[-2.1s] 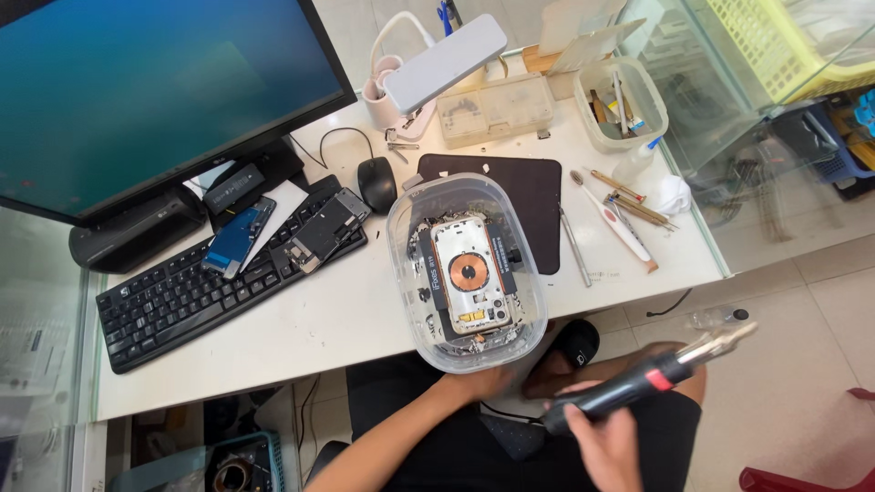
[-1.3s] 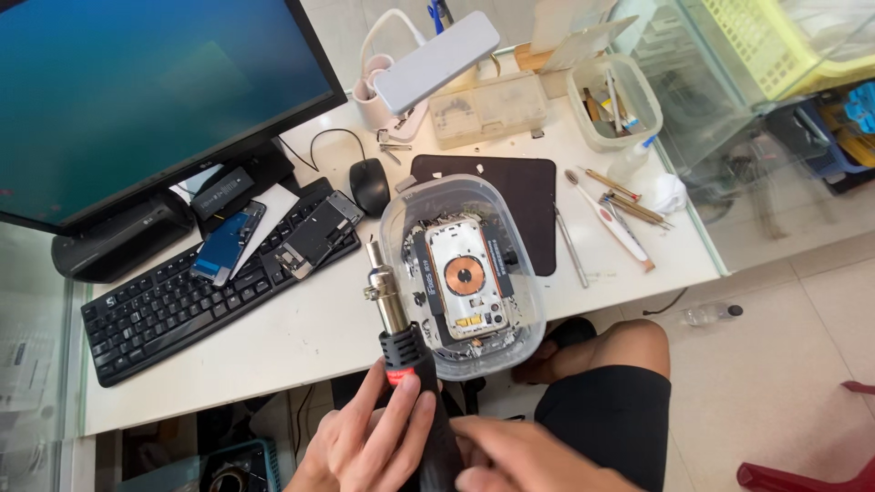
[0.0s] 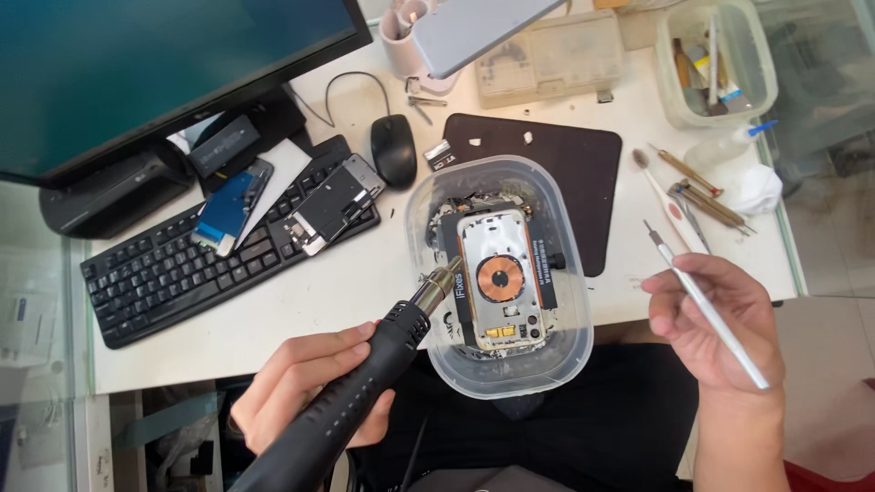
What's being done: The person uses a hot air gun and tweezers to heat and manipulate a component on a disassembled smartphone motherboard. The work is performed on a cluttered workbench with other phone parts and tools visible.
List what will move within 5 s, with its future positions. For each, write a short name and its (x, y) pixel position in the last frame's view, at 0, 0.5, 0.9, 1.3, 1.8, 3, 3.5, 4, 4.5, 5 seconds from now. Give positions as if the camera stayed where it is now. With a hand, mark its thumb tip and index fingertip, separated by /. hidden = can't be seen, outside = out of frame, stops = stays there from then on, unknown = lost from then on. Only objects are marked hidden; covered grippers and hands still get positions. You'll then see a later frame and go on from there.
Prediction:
black hot air gun: (355, 395) (314, 356) (340, 345) (362, 370) (348, 370) (355, 359) stops
slim silver craft knife: (706, 305) (707, 261) (627, 305) (505, 314) (512, 334) (509, 334) (508, 334) (508, 334) (507, 332) (503, 329)
left hand: (393, 375)/(356, 346) (373, 312)/(330, 291) (392, 305)/(361, 279) (388, 364)/(358, 339) (401, 349)/(376, 313) (401, 343)/(373, 311) (399, 344)/(373, 313) (399, 347)/(374, 314) (403, 350)/(376, 316) (404, 353)/(377, 317)
right hand: (702, 302)/(680, 267) (688, 258)/(651, 248) (593, 291)/(593, 274) (505, 329)/(503, 302) (509, 337)/(512, 316) (512, 347)/(515, 321) (512, 348)/(515, 322) (512, 350)/(512, 320) (509, 350)/(509, 317) (507, 345)/(504, 312)

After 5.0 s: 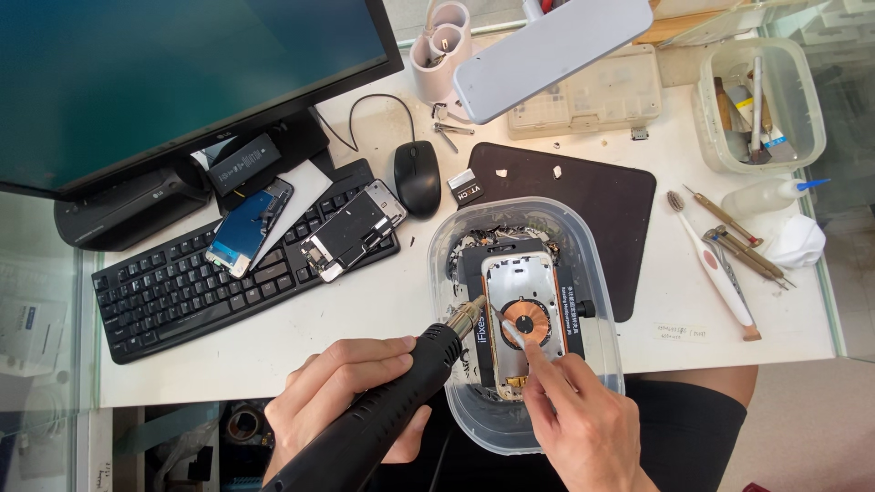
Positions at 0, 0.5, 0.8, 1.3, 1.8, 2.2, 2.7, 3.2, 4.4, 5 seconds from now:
black hot air gun: (377, 414) (378, 414) (380, 418) (371, 410) (358, 406) stops
left hand: (429, 399)/(402, 361) (427, 400)/(401, 364) (431, 399)/(407, 363) (434, 385)/(409, 350) (437, 370)/(412, 337) (436, 370)/(409, 338) (436, 373)/(409, 340) stops

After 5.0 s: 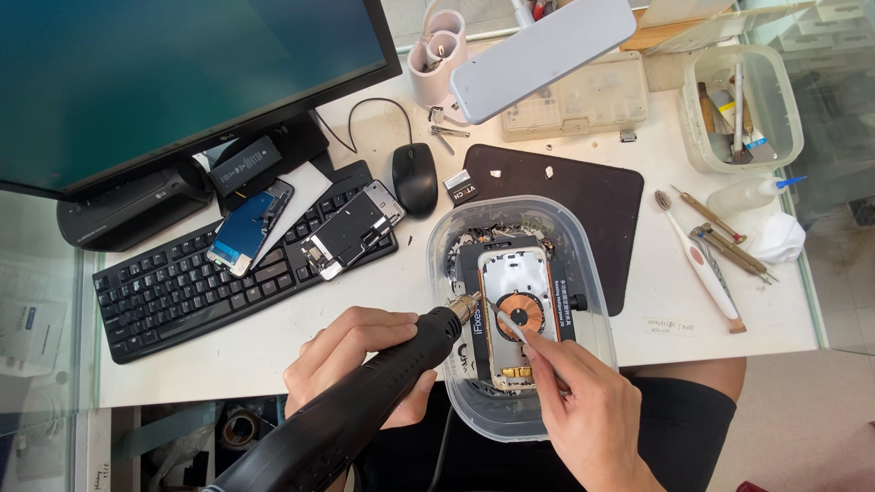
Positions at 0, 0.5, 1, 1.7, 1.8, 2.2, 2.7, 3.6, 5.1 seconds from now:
right hand: (532, 355)/(530, 333) (532, 357)/(533, 333) (532, 354)/(530, 332) (531, 357)/(521, 320) (530, 357)/(521, 321) (529, 361)/(536, 329) (537, 362)/(545, 344) (532, 364)/(537, 346) (535, 360)/(531, 331)

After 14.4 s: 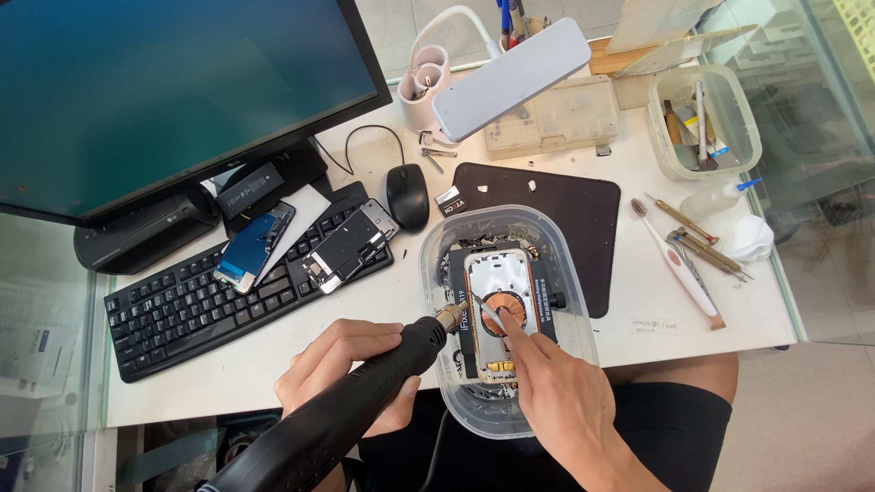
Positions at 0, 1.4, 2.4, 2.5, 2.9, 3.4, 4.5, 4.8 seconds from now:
right hand: (515, 357)/(508, 310) (517, 340)/(503, 303) (514, 345)/(518, 317) (514, 343)/(520, 327) (518, 342)/(517, 315) (516, 339)/(517, 318) (517, 336)/(506, 304) (513, 335)/(506, 306)

